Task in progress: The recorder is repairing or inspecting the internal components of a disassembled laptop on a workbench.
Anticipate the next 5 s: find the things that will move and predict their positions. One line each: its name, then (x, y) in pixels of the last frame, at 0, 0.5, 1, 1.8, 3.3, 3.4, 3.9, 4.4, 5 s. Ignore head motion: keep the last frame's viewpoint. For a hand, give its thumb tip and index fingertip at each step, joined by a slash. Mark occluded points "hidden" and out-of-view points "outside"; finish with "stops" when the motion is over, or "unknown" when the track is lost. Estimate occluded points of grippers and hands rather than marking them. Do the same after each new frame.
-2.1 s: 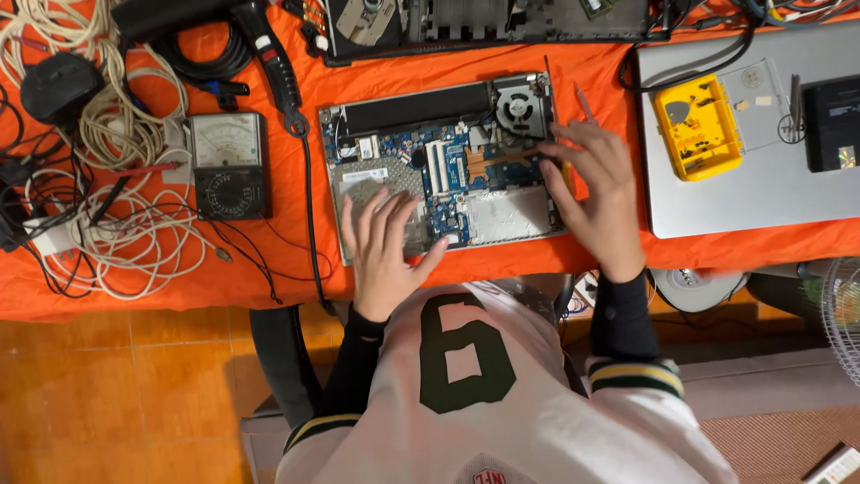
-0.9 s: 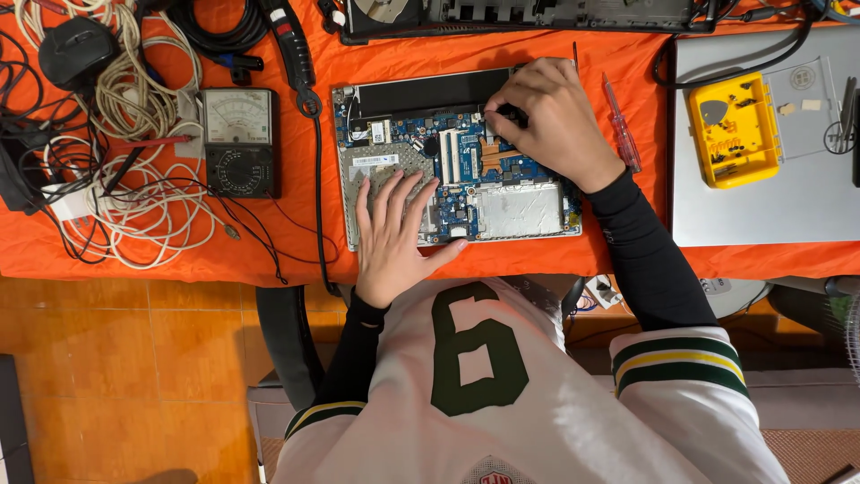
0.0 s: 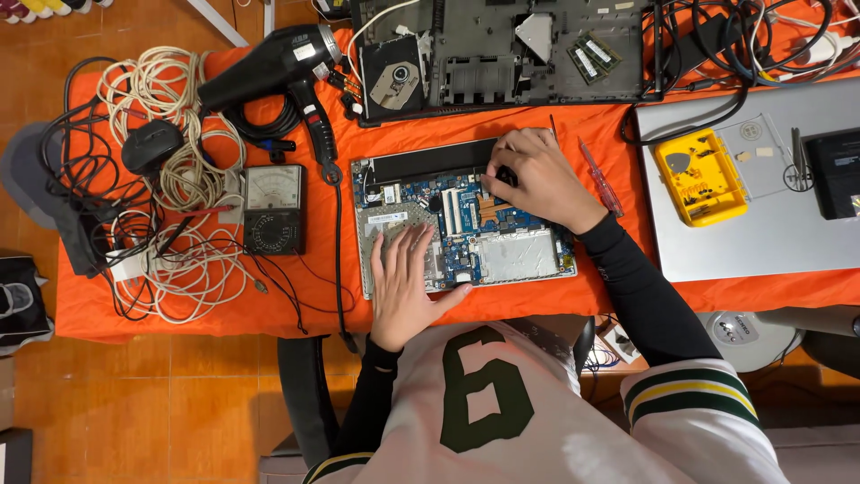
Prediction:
left hand: (467, 286)/(426, 227) (466, 286)/(426, 228) (466, 287)/(427, 228) (466, 293)/(426, 236) (466, 200)/(460, 186) (466, 201)/(459, 187) (466, 204)/(457, 186) (466, 240)/(454, 180) (465, 249)/(452, 184)
right hand: (487, 185)/(496, 177) (488, 184)/(496, 177) (481, 185)/(490, 177) (484, 189)/(484, 181) (479, 190)/(484, 181) (479, 190)/(484, 181) (480, 193)/(484, 184) stops

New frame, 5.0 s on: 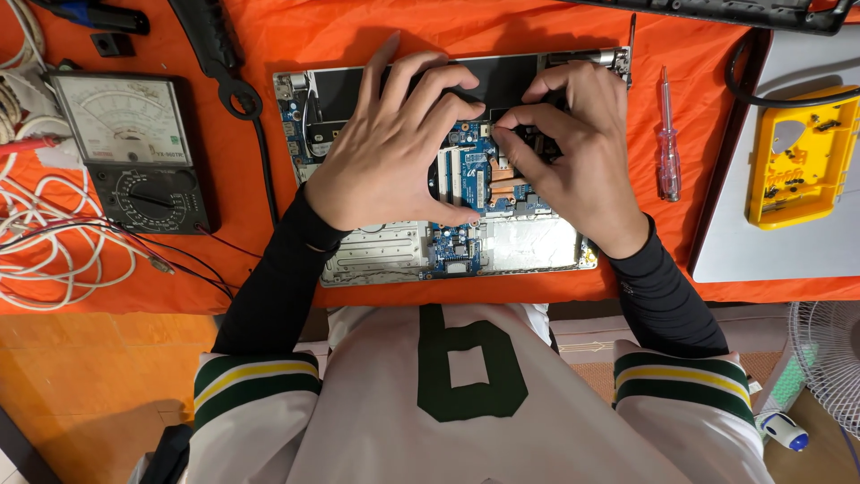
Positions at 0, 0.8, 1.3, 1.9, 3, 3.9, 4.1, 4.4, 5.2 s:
left hand: (472, 220)/(466, 114) (492, 172)/(498, 136) (492, 128)/(504, 137) (500, 129)/(501, 129) (506, 166)/(509, 128) (484, 217)/(492, 111) (484, 216)/(492, 113) stops
right hand: (499, 140)/(510, 129) (598, 92)/(601, 76) (617, 79)/(615, 67) (606, 79)/(608, 67) (556, 174)/(559, 154) (552, 158)/(556, 141) (550, 157)/(558, 142) (554, 156)/(563, 142) (558, 156)/(568, 144)

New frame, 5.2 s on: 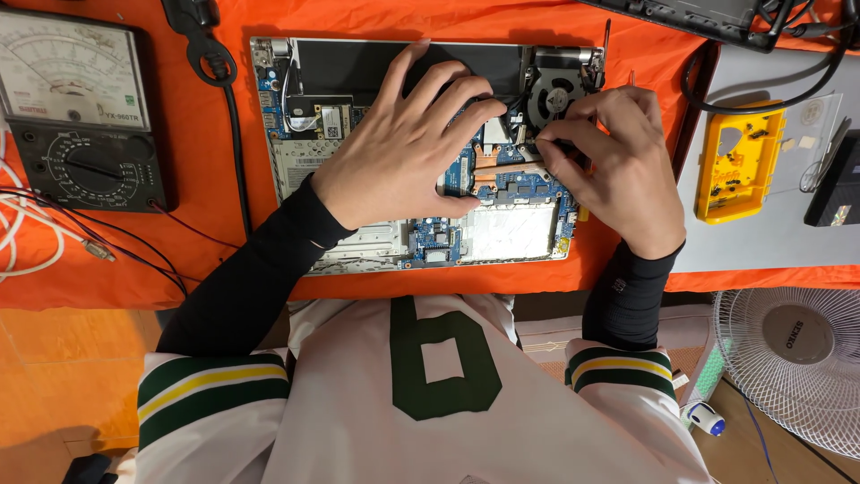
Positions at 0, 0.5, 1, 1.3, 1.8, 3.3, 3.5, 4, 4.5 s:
left hand: (475, 205)/(488, 104) (473, 205)/(490, 105) (487, 202)/(498, 114) (496, 191)/(504, 114) (503, 196)/(515, 101) (505, 140)/(504, 134) (513, 146)/(509, 129) (435, 194)/(432, 140) (330, 215)/(309, 164)
right hand: (544, 147)/(554, 135) (538, 150)/(547, 140) (586, 112)/(593, 101) (540, 134)/(571, 95) (553, 139)/(581, 89) (582, 114)/(592, 105) (600, 110)/(606, 103) (583, 116)/(606, 79) (575, 107)/(579, 70)

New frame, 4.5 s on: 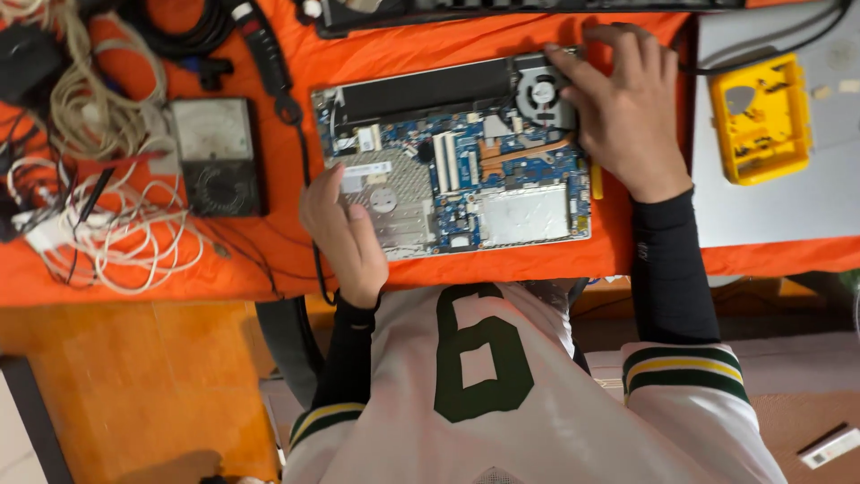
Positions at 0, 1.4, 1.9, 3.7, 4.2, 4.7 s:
long screwdriver with yellow and red handle: (597, 177) (597, 177) (614, 146) hidden hidden outside
left hand: (357, 205)/(340, 168) (470, 239)/(441, 195) (485, 253)/(449, 198) (450, 236)/(423, 207) (442, 234)/(421, 215) (435, 238)/(419, 221)
right hand: (568, 93)/(557, 59) (615, 186)/(650, 162) (612, 185)/(634, 171) unknown

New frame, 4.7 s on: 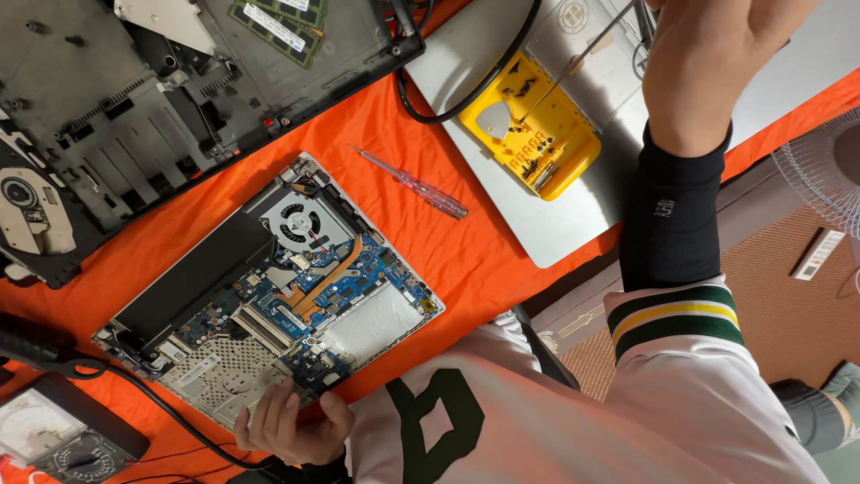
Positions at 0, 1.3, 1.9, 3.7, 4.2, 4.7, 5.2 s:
long screwdriver with yellow and red handle: (605, 32) (618, 50) (635, 31) hidden hidden (358, 31) (280, 144)
left hand: (321, 393)/(294, 395) (323, 400)/(301, 401) (324, 392)/(308, 393) outside/(329, 429) outside outside outside

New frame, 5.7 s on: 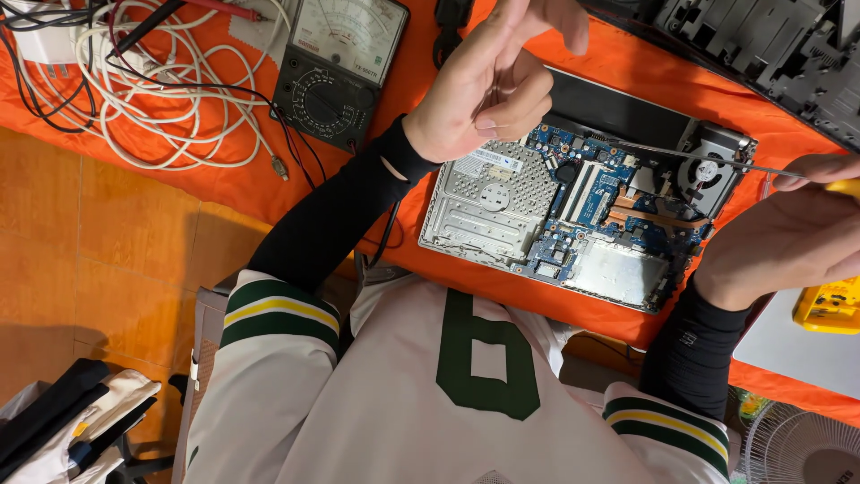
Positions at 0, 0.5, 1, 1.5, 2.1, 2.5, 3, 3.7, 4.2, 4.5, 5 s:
long screwdriver with yellow and red handle: (766, 171) (765, 177) (707, 185) (701, 186) (698, 193) (692, 200) (687, 207) (732, 226) (754, 209) (732, 182) (713, 173)
left hand: outside/(567, 61) (547, 143)/(553, 97) (529, 166)/(533, 131) (529, 165)/(527, 137) (532, 167)/(530, 138) (528, 167)/(529, 139) (533, 168)/(530, 137) (549, 182)/(564, 150) (551, 184)/(565, 148) (530, 174)/(540, 135) (528, 172)/(537, 133)
right hand: outside/(815, 188) outside (807, 220)/(814, 172) (793, 222)/(803, 176) (780, 230)/(794, 189) (761, 243)/(775, 200) (750, 253)/(765, 212) (737, 259)/(757, 211) (776, 231)/(786, 183) (802, 205)/(807, 163) (789, 193)/(788, 155)

